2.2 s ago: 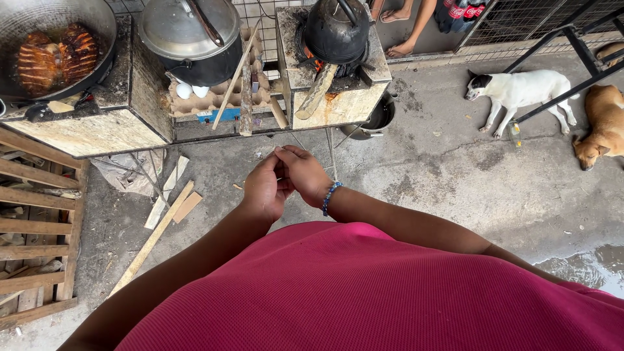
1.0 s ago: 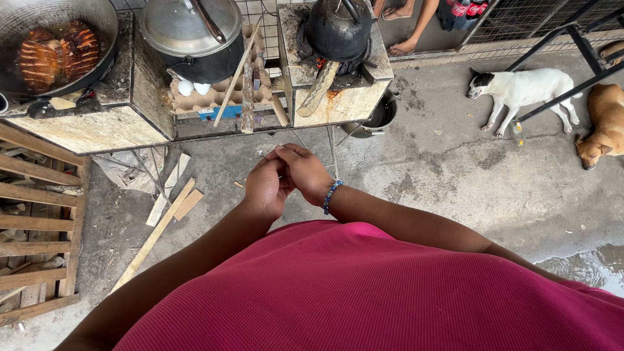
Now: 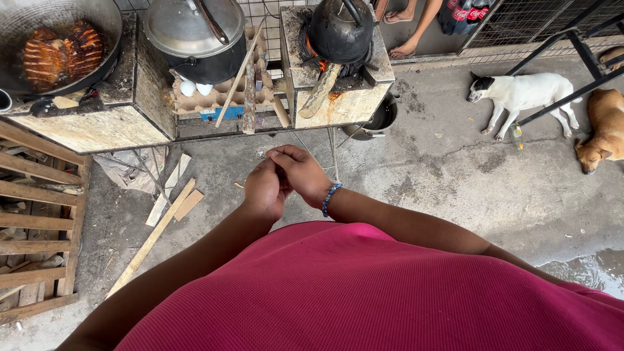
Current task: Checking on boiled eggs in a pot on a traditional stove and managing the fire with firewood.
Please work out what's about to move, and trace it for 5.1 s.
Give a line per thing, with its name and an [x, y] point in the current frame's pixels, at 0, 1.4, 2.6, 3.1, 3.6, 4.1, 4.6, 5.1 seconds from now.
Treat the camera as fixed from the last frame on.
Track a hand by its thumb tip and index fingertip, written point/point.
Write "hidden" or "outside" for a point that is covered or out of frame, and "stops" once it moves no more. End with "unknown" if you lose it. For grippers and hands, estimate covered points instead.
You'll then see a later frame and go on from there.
black metal kettle: [340, 29] [340, 29] [340, 29] [340, 29] [362, 45] [356, 43] [357, 45] [360, 48]
thin wood splinter: hidden [275, 151] [271, 168] [263, 161] [260, 152] [271, 152] stops
left hand: [273, 156]/[283, 157] [265, 153]/[278, 156] [260, 157]/[262, 154] [258, 147]/[258, 145] [253, 139]/[252, 140] [261, 140]/[262, 142] stops
right hand: [274, 154]/[267, 155] [276, 152]/[269, 149] [311, 98]/[308, 91] [383, 22]/[382, 16] [384, 24]/[379, 15] [368, 2]/[378, 1] outside outside

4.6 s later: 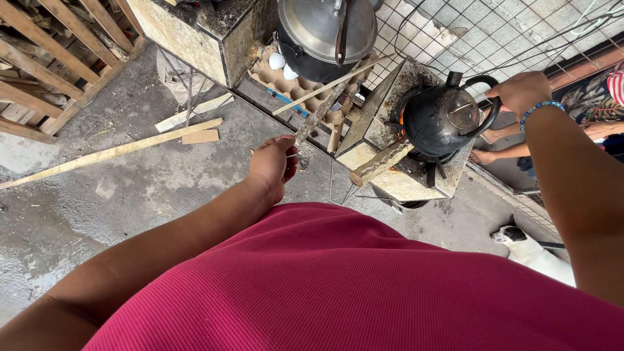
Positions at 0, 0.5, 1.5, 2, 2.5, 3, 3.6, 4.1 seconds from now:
thin wood splinter: [291, 155] [289, 156] [281, 151] [278, 178] [274, 209] [268, 283] hidden hidden
left hand: [291, 140]/[292, 140] [291, 140]/[291, 141] [279, 139]/[279, 138] [267, 169]/[268, 172] [273, 207]/[276, 208] [269, 263]/[274, 261] [239, 252]/[242, 234] [228, 190]/[224, 174]
right hand: [486, 91]/[496, 95] [488, 91]/[499, 97] [378, 117]/[381, 107] [271, 172]/[272, 159] [275, 225]/[282, 211] [281, 284]/[286, 273] [263, 232]/[267, 223] [309, 180]/[316, 169]

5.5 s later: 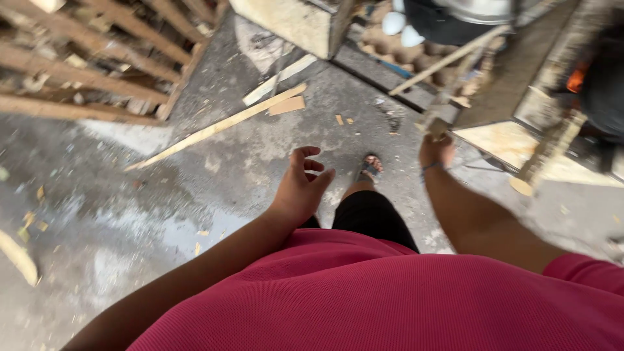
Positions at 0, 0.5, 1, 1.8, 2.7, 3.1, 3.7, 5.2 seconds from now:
split firewood stick with bark: [548, 151] [548, 151] [521, 149] [516, 161] [520, 154] [517, 151] [504, 146] hidden
short flat piece of wood: [438, 129] [515, 254] [593, 182] [611, 150] outside hidden hidden hidden
left hand: [333, 174]/[316, 154] [414, 184]/[407, 162] [490, 177]/[469, 177] [496, 180]/[479, 168] [478, 181]/[466, 169] [471, 178]/[462, 167] [444, 176]/[426, 166] [419, 306]/[455, 268]
right hand: [429, 134]/[440, 136] [506, 249]/[503, 249] [544, 183]/[541, 184] [540, 145]/[539, 139] [525, 154]/[528, 145] [514, 162]/[502, 162] [493, 151]/[481, 152] [456, 264]/[402, 237]

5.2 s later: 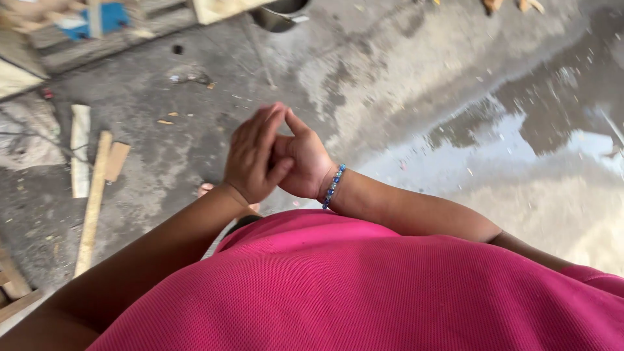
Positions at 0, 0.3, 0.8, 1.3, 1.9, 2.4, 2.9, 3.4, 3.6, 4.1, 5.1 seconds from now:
left hand: [292, 160]/[279, 112] [335, 175]/[293, 134] [366, 227]/[351, 185] [331, 277]/[313, 257] outside outside outside outside outside outside outside
right hand: [287, 111]/[242, 137] [359, 141]/[321, 156] [379, 189]/[383, 215] [323, 241]/[335, 270] outside outside outside outside outside outside outside

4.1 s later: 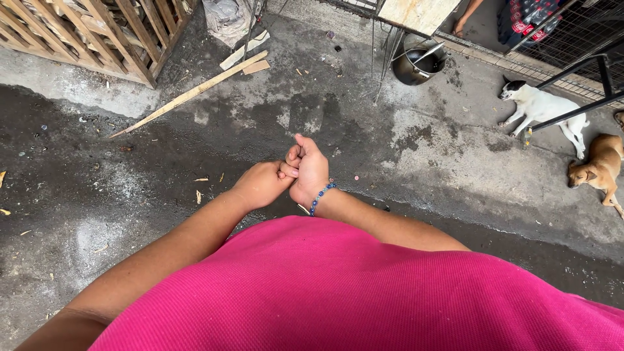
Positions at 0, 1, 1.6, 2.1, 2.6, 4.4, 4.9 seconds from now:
left hand: [299, 172]/[285, 177] [280, 171]/[269, 175] [262, 148]/[256, 153] [248, 81]/[243, 86] outside unknown
right hand: [300, 135]/[296, 156] [275, 130]/[280, 153] [248, 100]/[263, 127] [261, 35]/[260, 49] outside/[261, 2] outside outside

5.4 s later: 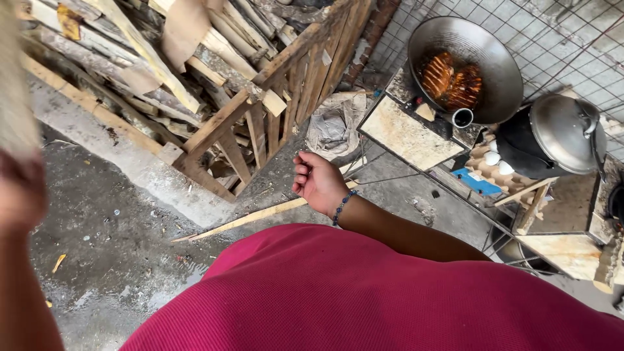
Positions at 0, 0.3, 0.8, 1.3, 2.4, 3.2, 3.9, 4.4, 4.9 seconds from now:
long pale firewood stick: hidden [103, 114] [67, 113] [113, 89] [425, 185] [434, 173] [428, 172] [405, 143] [413, 122]
right hand: [303, 152]/[301, 162] [298, 153]/[296, 162] [300, 154]/[298, 163] [290, 154]/[281, 159] [415, 228]/[427, 224] [432, 208]/[440, 206] [426, 202]/[430, 201] [405, 165]/[408, 159] [416, 118]/[416, 120]

